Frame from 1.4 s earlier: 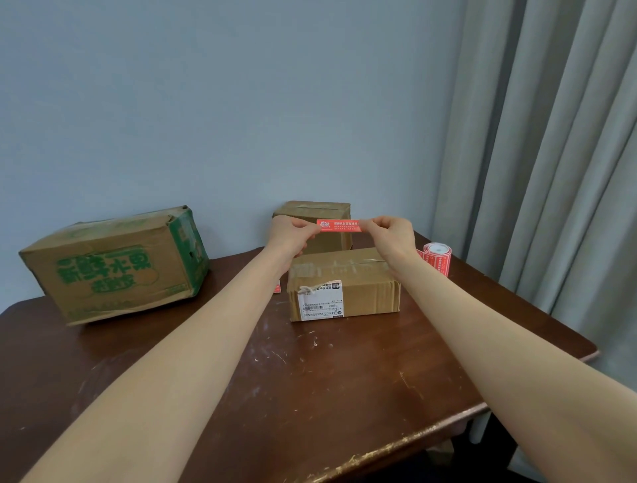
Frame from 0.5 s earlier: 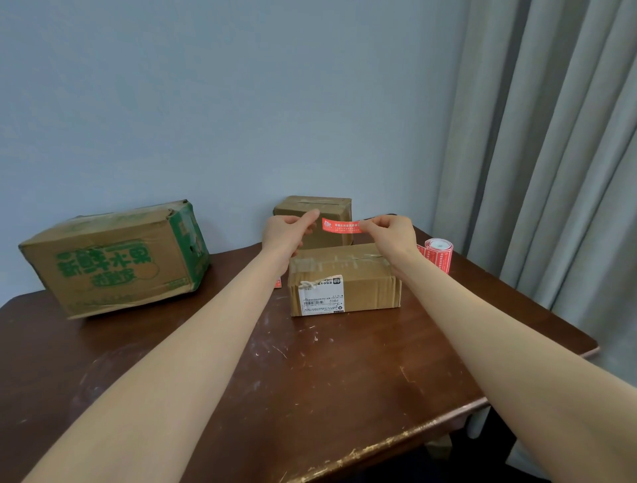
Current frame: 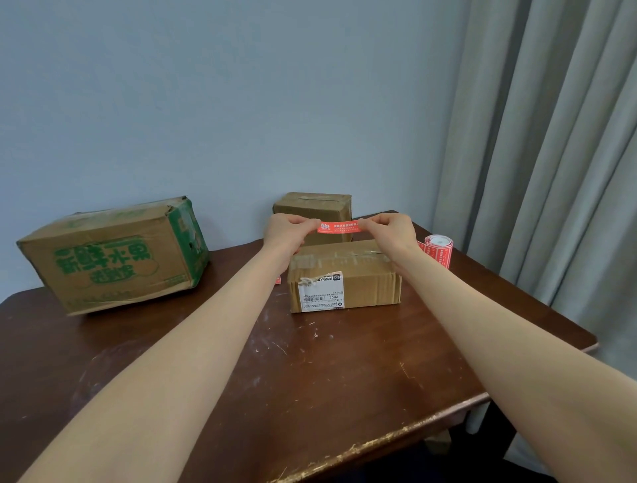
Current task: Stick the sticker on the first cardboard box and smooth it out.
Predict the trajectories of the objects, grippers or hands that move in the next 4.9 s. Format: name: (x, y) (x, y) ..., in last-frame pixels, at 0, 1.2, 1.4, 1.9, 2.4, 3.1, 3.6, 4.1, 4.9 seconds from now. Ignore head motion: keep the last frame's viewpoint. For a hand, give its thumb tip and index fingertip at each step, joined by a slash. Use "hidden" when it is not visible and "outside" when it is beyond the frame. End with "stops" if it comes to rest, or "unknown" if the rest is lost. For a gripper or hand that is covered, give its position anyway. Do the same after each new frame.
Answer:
red sticker: (339, 227) (342, 255) stops
left hand: (319, 219)/(317, 224) (322, 248)/(316, 250) (323, 249)/(316, 252) (323, 252)/(316, 253) (323, 256)/(313, 255) (327, 253)/(329, 237) (327, 262)/(323, 246) (331, 263)/(328, 250) (333, 262)/(328, 248)
right hand: (358, 218)/(359, 227) (362, 247)/(370, 253) (362, 247)/(370, 252) (361, 251)/(369, 254) (360, 253)/(374, 253) (353, 251)/(345, 241) (360, 252)/(359, 249) stops

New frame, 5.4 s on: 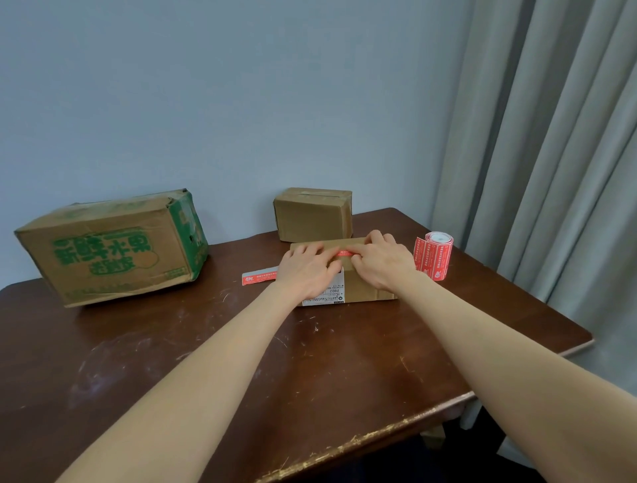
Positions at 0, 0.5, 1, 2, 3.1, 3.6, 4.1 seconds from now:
left hand: (337, 257)/(338, 245) (337, 260)/(327, 240) (341, 268)/(326, 243) (342, 273)/(325, 245) (343, 272)/(326, 239) (345, 271)/(328, 244) (343, 276)/(330, 246)
right hand: (353, 250)/(348, 244) (364, 248)/(365, 238) (367, 251)/(363, 247) (363, 249)/(364, 247) (365, 250)/(365, 243) (359, 249)/(355, 247) (359, 251)/(362, 243)

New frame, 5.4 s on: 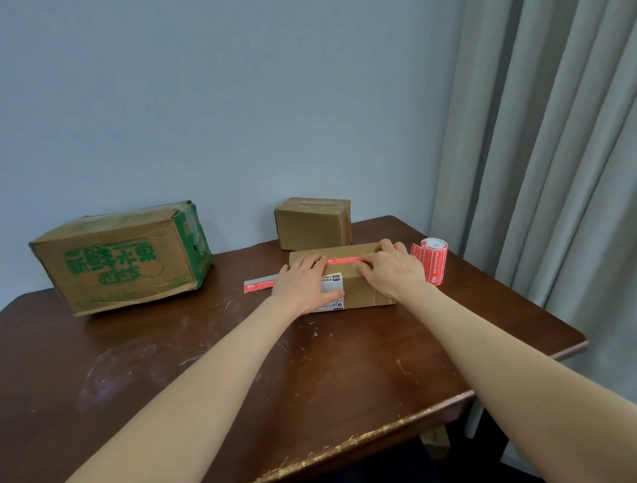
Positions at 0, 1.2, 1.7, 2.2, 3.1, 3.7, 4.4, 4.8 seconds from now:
small cardboard box with white shipping label: (344, 279) (342, 272) (336, 256) (338, 260) (337, 271) stops
red sticker: (260, 286) (260, 286) (260, 286) (260, 286) (260, 286) (262, 270) (277, 225) (327, 233)
white sticker backing paper: (261, 281) (261, 281) (261, 281) (261, 281) (261, 281) (261, 264) (271, 214) (327, 221)
left hand: (343, 287)/(325, 250) (318, 269)/(294, 246) (303, 236)/(297, 237) (300, 244)/(292, 247) (275, 254)/(281, 256) (266, 285)/(248, 272) (297, 244)/(290, 242) (321, 234)/(319, 240)
right hand: (358, 256)/(360, 256) (364, 265)/(398, 230) (361, 230)/(390, 226) (372, 230)/(381, 244) (365, 242)/(376, 227) (308, 240)/(311, 239) (295, 232)/(324, 214) (340, 234)/(344, 237)

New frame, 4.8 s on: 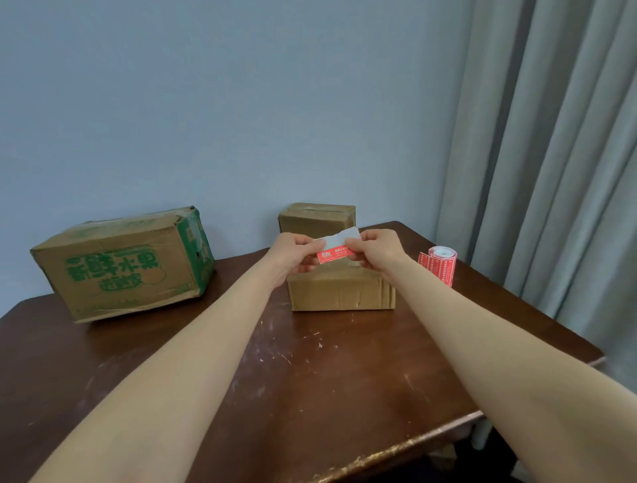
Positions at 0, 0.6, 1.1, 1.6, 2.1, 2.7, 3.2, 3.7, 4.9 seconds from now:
red sticker: (336, 253) (347, 251) (347, 245) (343, 242) (346, 237) (341, 241) (340, 241) (340, 244) (342, 234)
white sticker backing paper: (337, 241) (348, 240) (345, 236) (338, 236) (342, 233) (334, 239) (316, 235) (266, 269) hidden
left hand: (326, 243)/(324, 249) (329, 243)/(330, 252) (330, 247)/(331, 250) (334, 246)/(337, 247) (340, 246)/(344, 248) (330, 248)/(334, 249) (301, 250)/(303, 246) (246, 269)/(241, 264) (345, 228)/(338, 227)
right hand: (346, 242)/(350, 246) (365, 240)/(362, 243) (355, 236)/(374, 225) (339, 245)/(338, 247) (334, 243)/(335, 248) (343, 243)/(340, 253) (356, 244)/(352, 249) (353, 246)/(349, 250) (350, 235)/(346, 240)

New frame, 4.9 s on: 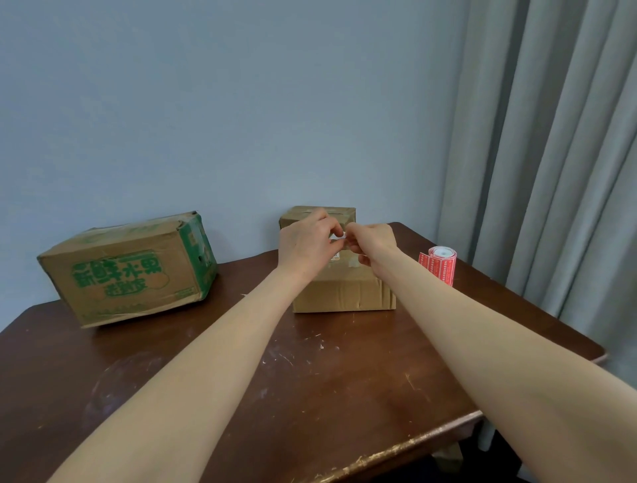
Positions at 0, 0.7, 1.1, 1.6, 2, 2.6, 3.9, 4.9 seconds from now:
red sticker: (340, 236) (333, 227) (329, 217) (334, 218) (331, 223) (337, 227) (361, 252) (362, 260)
left hand: (344, 230)/(338, 229) (320, 210)/(320, 218) (313, 210)/(313, 217) (314, 216)/(315, 220) (310, 224)/(307, 226) (316, 222)/(311, 224) (340, 243)/(339, 251) (344, 252)/(337, 254)
right hand: (349, 237)/(345, 242) (361, 211)/(360, 228) (347, 228)/(356, 241) (350, 226)/(353, 230) (347, 221)/(349, 226) (354, 227)/(357, 230) (379, 246)/(384, 254) (381, 255)/(385, 263)

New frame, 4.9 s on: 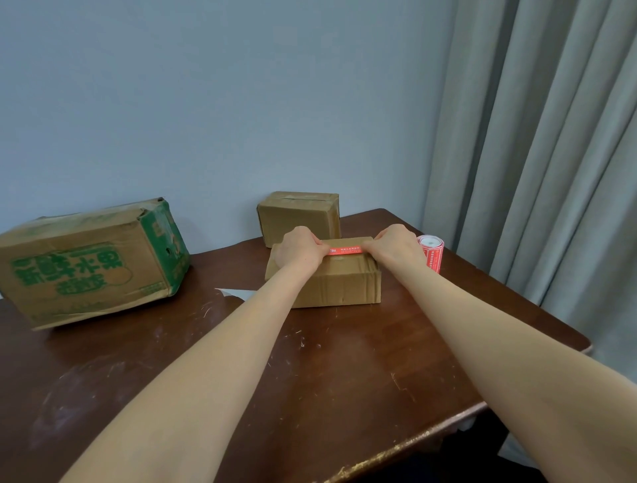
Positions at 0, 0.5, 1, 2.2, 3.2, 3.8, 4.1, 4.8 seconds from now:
left hand: (327, 242)/(319, 244) (325, 244)/(318, 247) (328, 247)/(316, 249) (353, 273)/(345, 239) (334, 252)/(321, 232) (337, 262)/(325, 240) stops
right hand: (365, 245)/(370, 253) (365, 247)/(374, 252) (364, 248)/(377, 251) (351, 250)/(363, 254) (366, 235)/(367, 250) (372, 238)/(365, 231) (375, 249)/(365, 249) (373, 248)/(364, 240)

